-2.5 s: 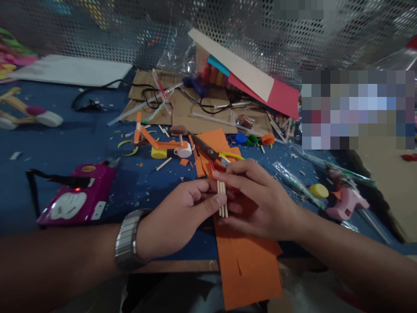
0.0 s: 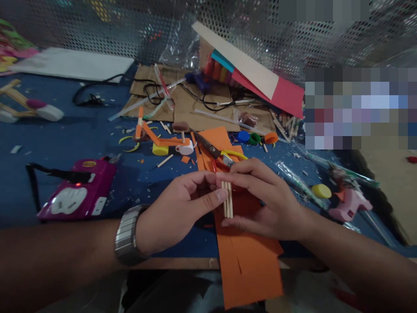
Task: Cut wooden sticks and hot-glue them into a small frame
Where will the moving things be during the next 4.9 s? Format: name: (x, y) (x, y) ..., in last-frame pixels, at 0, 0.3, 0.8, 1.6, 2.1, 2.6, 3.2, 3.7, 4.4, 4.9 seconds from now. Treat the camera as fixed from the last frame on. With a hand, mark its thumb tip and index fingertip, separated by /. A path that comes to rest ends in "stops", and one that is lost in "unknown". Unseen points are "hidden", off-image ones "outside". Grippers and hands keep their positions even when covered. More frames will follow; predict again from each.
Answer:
bunch of short wooden sticks: (227, 199) (227, 199) (227, 200) (226, 199) (228, 198) (230, 178) (181, 201) (187, 207) stops
pink hot glue gun: (351, 199) (351, 199) (351, 199) (351, 199) (351, 199) (351, 199) (351, 199) (351, 199) (344, 192) (344, 192)
left hand: (235, 190)/(230, 191) (239, 193)/(229, 193) (244, 211)/(228, 200) (242, 202)/(222, 199) (232, 190)/(228, 186) (250, 285)/(253, 277) (175, 248)/(172, 237) (182, 231)/(175, 199) (202, 226)/(198, 199) (200, 226)/(196, 193)
right hand: (219, 230)/(213, 178) (219, 231)/(211, 177) (219, 232)/(214, 180) (217, 229)/(219, 179) (220, 222)/(222, 180) (221, 197)/(225, 164) (178, 222)/(177, 188) (193, 243)/(189, 190) (330, 192)/(337, 181) unknown

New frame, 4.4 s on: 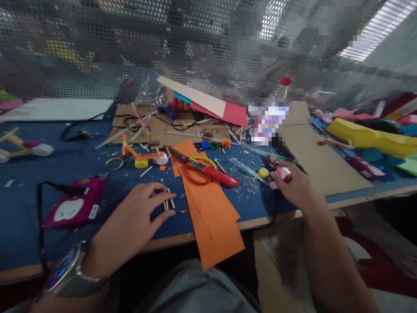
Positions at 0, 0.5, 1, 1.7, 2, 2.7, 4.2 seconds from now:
pink hot glue gun: (281, 173) (277, 172) (270, 170) (280, 177) (294, 179) (329, 184) (218, 168)
long clear plastic wrapper: (246, 169) (246, 169) (246, 169) (230, 171) (237, 162) (245, 151) hidden
left hand: (177, 210)/(177, 198) (176, 211)/(174, 194) (191, 201)/(186, 169) (217, 181)/(206, 190) (227, 178)/(214, 189) (232, 160)/(228, 155) (168, 211)/(166, 192)

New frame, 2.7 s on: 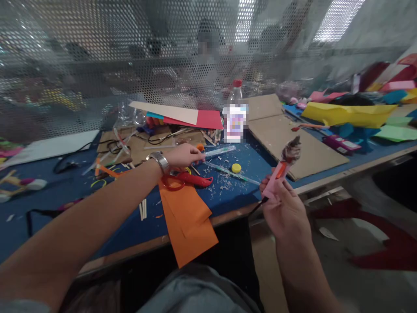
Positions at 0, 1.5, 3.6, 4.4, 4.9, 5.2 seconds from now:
pink hot glue gun: (281, 170) (133, 179) hidden (205, 184) (135, 195) (118, 192)
orange paper sheets: (184, 214) (184, 214) (197, 196) (205, 188) stops
tapered orange paper strip: hidden hidden (135, 202) (135, 202) (137, 232) (118, 232)
left hand: (205, 163)/(203, 159) (147, 221)/(147, 204) (203, 209)/(211, 196) (218, 236)/(219, 219) (131, 232)/(138, 234) (111, 223)/(117, 226)
right hand: (272, 178)/(271, 178) (160, 198)/(168, 193) unknown

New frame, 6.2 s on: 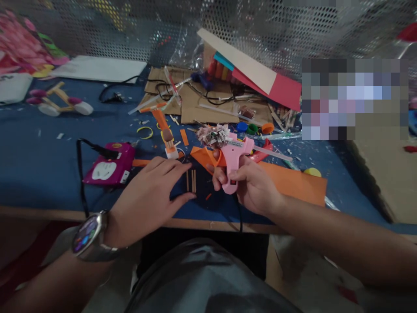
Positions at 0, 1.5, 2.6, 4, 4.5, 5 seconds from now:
bunch of short wooden sticks: (192, 181) (178, 192) (194, 196) stops
pink hot glue gun: (231, 153) (229, 158) (223, 170) (247, 183) (236, 183) (231, 185)
left hand: (195, 192)/(192, 170) (188, 208)/(184, 178) (198, 205)/(196, 182) (197, 205)/(188, 182) (190, 203)/(186, 184) (191, 204)/(186, 184)
right hand: (227, 177)/(222, 160) (224, 186)/(220, 171) (220, 210)/(222, 199) (232, 196)/(240, 208) (225, 201)/(207, 183) (219, 202)/(202, 190)

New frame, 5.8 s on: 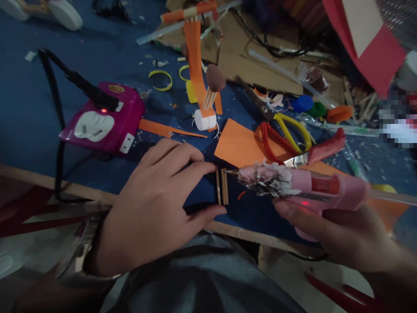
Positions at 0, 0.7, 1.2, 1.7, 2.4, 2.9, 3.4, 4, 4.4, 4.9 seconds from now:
pink hot glue gun: (306, 190) (303, 194) (300, 193) (298, 189) (296, 188) (297, 187) (298, 187) (300, 188) (308, 188) (312, 194)
left hand: (222, 198)/(216, 174) (220, 198)/(217, 171) (221, 201)/(216, 173) (220, 198)/(215, 177) (218, 197)/(212, 177) (218, 198)/(210, 182) (218, 198)/(211, 179) (217, 196)/(210, 180) (217, 196)/(211, 179) (213, 191)/(213, 174)
right hand: (268, 206)/(254, 176) (264, 214)/(248, 184) (262, 208)/(246, 181) (260, 204)/(246, 176) (261, 203)/(249, 184) (262, 204)/(252, 185) (264, 204)/(252, 187) (261, 204)/(253, 181) (267, 207)/(252, 177) (273, 221)/(260, 181)

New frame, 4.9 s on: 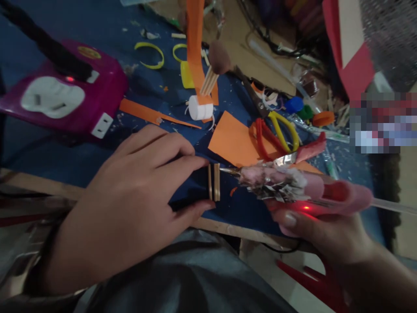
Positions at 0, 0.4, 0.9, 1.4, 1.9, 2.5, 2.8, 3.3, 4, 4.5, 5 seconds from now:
pink hot glue gun: (311, 191) (321, 195) (305, 195) (296, 196) (298, 191) (298, 191) (295, 189) (305, 186) (316, 195) (303, 186) (319, 182)
left hand: (206, 187)/(207, 169) (209, 187)/(206, 171) (209, 190)/(204, 175) (210, 195)/(203, 178) (210, 194)/(203, 178) (209, 194)/(201, 180) (210, 194)/(202, 177) (209, 193)/(203, 177) (209, 190)/(203, 178) (210, 191)/(210, 170) (211, 190)/(209, 169)
right hand: (267, 219)/(259, 177) (262, 215)/(262, 174) (250, 211)/(243, 181) (247, 207)/(238, 180) (251, 205)/(243, 177) (250, 204)/(241, 177) (253, 205)/(242, 177) (256, 205)/(250, 172) (253, 208)/(249, 184) (274, 208)/(263, 177) (273, 207)/(263, 172)

